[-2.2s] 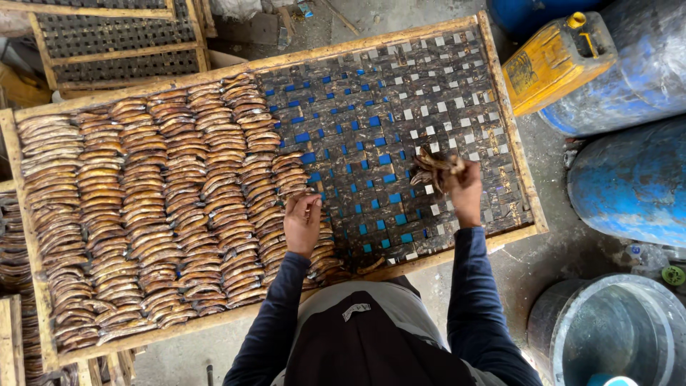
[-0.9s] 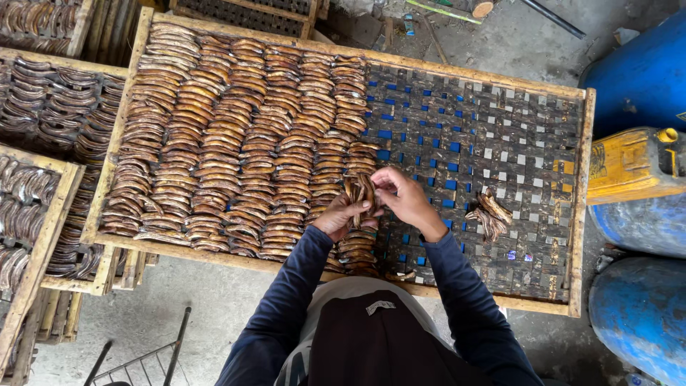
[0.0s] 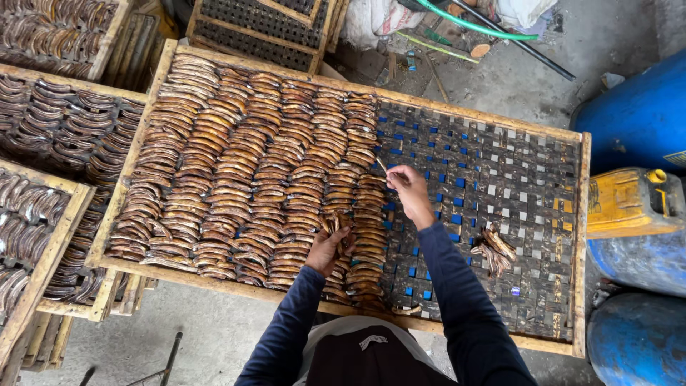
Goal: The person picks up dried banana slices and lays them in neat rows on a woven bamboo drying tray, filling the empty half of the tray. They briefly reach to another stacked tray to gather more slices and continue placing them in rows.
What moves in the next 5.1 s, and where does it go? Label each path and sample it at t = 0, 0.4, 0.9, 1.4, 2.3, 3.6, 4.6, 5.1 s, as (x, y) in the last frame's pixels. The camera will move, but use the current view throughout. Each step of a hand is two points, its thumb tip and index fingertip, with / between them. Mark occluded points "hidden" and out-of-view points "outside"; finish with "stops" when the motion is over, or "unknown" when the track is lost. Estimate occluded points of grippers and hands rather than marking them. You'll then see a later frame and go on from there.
bunch of dried banana slices: (336, 228) (323, 233) (340, 228) (342, 225) (338, 225) (329, 231) (307, 245) (311, 242)
dried banana slice: hidden hidden hidden hidden (362, 205) (380, 176) stops
dried banana slice: hidden hidden hidden hidden hidden (352, 215) (380, 163) (387, 165)
left hand: (345, 229)/(347, 228) (335, 229)/(333, 228) (340, 227)/(343, 221) (352, 225)/(354, 224) (349, 220)/(347, 214) (332, 226)/(331, 223) (307, 238)/(304, 238) (312, 236)/(314, 231)
right hand: (388, 172)/(387, 170) (382, 171)/(380, 167) (384, 175)/(384, 171) (358, 223)/(357, 213) (368, 214)/(370, 213) (363, 206)/(352, 202) (383, 160)/(382, 154) (396, 165)/(395, 159)

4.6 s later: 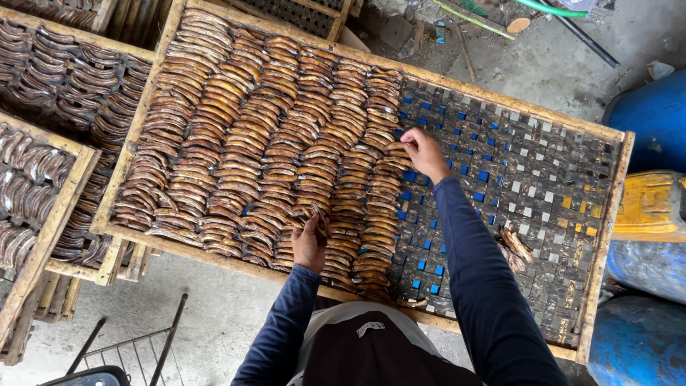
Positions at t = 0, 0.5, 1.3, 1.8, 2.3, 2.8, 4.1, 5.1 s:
bunch of dried banana slices: (314, 223) (318, 221) (325, 226) (322, 224) (346, 219) (343, 225) (346, 224) (327, 227)
dried banana slice: hidden hidden hidden hidden hidden (386, 182) (415, 139) (415, 139)
left hand: (315, 216)/(311, 215) (320, 215)/(323, 210) (329, 216)/(333, 212) (326, 216)/(329, 214) (332, 208)/(349, 199) (346, 218)/(352, 209) (330, 211)/(344, 204) (338, 224)/(337, 218)
right hand: (400, 142)/(400, 135) (414, 148)/(413, 142) (399, 168)/(402, 163) (420, 141)/(416, 140) (384, 187)/(386, 180) (382, 186)/(385, 164) (369, 200)/(370, 193) (446, 142)/(440, 139)

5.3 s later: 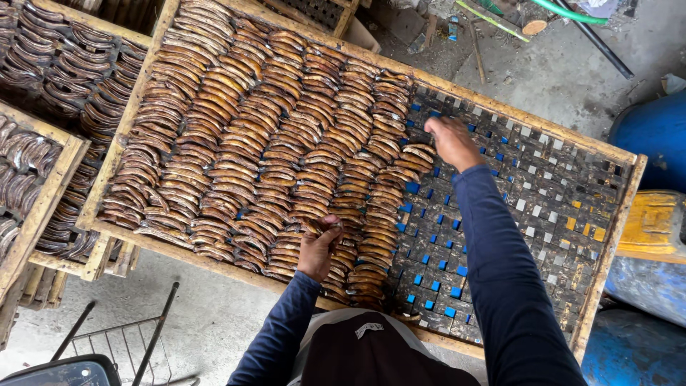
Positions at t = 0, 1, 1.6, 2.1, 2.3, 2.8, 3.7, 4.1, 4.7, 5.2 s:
bunch of dried banana slices: (322, 228) (342, 227) (329, 228) (329, 226) (335, 223) (350, 210) (320, 215) (320, 216) (344, 214) (342, 213)
dried banana slice: (433, 133) (420, 141) (420, 141) (420, 141) (420, 141) (420, 141) hidden hidden hidden hidden
dried banana slice: hidden (359, 226) (415, 127) (420, 133) (420, 133) (424, 133) (424, 133) hidden hidden hidden
dried banana slice: hidden hidden hidden hidden hidden hidden (464, 128) (423, 128) stops
left hand: (335, 227)/(333, 219) (349, 225)/(355, 218) (337, 228)/(335, 216) (338, 229)/(336, 217) (335, 223)/(339, 211) (347, 204)/(356, 194) (320, 212)/(327, 207) (318, 213)/(325, 207) (341, 212)/(346, 211) (350, 217)/(351, 215)
right hand: (436, 137)/(428, 132) (366, 224)/(364, 219) (419, 119)/(420, 111) (430, 130)/(421, 125) (437, 131)/(428, 121) (387, 180)/(389, 167) (456, 120)/(455, 116) (423, 125)/(421, 119) (409, 154)/(408, 149) (358, 216)/(359, 197)

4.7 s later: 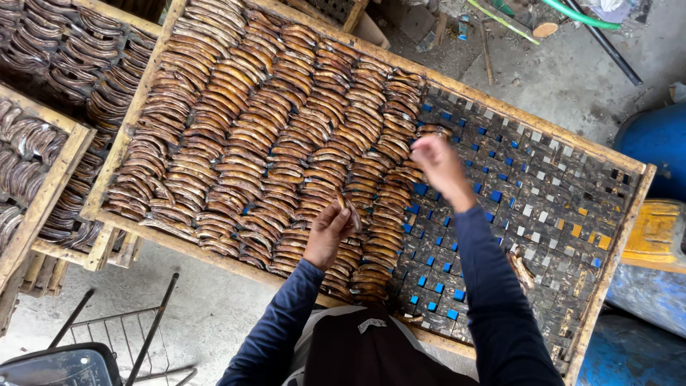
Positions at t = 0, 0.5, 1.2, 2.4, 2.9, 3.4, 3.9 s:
bunch of dried banana slices: (348, 212) (346, 211) (324, 203) (358, 209) hidden hidden hidden
dried banana slice: hidden (357, 201) (428, 119) (437, 120) hidden hidden hidden
dried banana slice: hidden hidden hidden (372, 195) (423, 118) (433, 117) (438, 112)
left hand: (345, 210)/(351, 209) (354, 216)/(355, 213) (326, 207)/(329, 205) (362, 209)/(369, 203) (403, 119)/(404, 112) (411, 113)/(409, 113) (320, 189)/(321, 186)
right hand: (416, 154)/(415, 149) (363, 214)/(365, 195) (433, 115)/(435, 109) (380, 194)/(372, 183) (429, 118)/(432, 111) (441, 119)/(439, 114) (469, 253)/(474, 246)

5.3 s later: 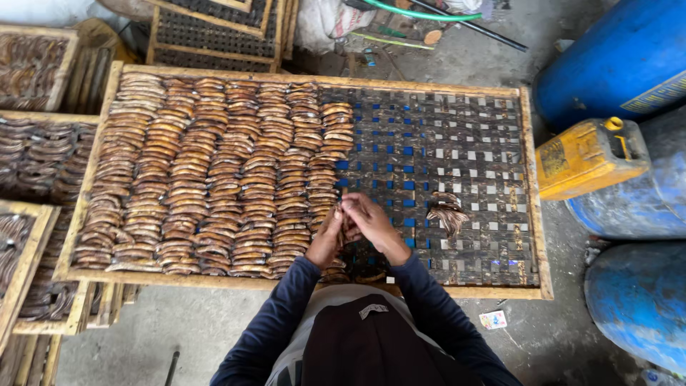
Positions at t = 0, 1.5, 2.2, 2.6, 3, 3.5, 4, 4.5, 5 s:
bunch of dried banana slices: (346, 223) (305, 209) (301, 116) (304, 111) (313, 107) (318, 98) (317, 103) (309, 98) (314, 105)
dried banana slice: hidden (334, 202) (330, 119) (337, 121) (339, 120) (339, 120) hidden hidden hidden
dried banana slice: hidden hidden hidden hidden hidden (333, 101) (336, 113) (336, 115) (339, 124)
left hand: (337, 207)/(353, 199) (325, 215)/(322, 209) (317, 115)/(312, 110) (311, 112)/(312, 110) (326, 115)/(325, 111) (333, 109)/(331, 101) (332, 114)/(329, 102) (325, 104)/(322, 98) (324, 106)/(325, 105)
right hand: (349, 205)/(343, 198) (347, 200)/(347, 194) (341, 113)/(343, 107) (350, 117)/(350, 111) (357, 120)/(353, 111) (343, 108)/(340, 98) (345, 115)/(343, 114) (348, 115)/(345, 109) (339, 103)/(338, 93)

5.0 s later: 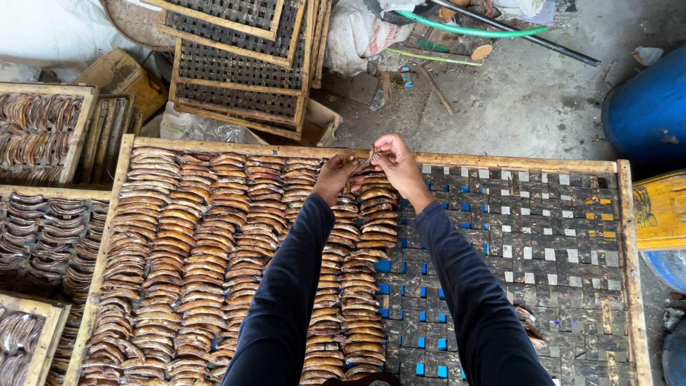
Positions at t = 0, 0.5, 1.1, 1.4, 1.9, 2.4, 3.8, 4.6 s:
bunch of dried banana slices: (347, 168) (349, 165) (352, 185) hidden hidden hidden hidden hidden
dried banana slice: hidden hidden hidden (383, 182) (400, 160) (401, 169) (399, 172) (404, 169)
left hand: (358, 159)/(358, 157) (361, 162)/(356, 154) (366, 179)/(366, 173) (388, 182)/(385, 173) (389, 161)/(386, 155) (369, 147)/(371, 136) (389, 172)/(385, 164) (358, 191)/(361, 186)
right hand: (374, 155)/(374, 143) (383, 166)/(383, 161) (389, 184)/(392, 170) (394, 175)/(393, 169) (412, 162)/(414, 158) (422, 168)/(420, 156) (410, 173)/(413, 168) (447, 194)/(446, 188)

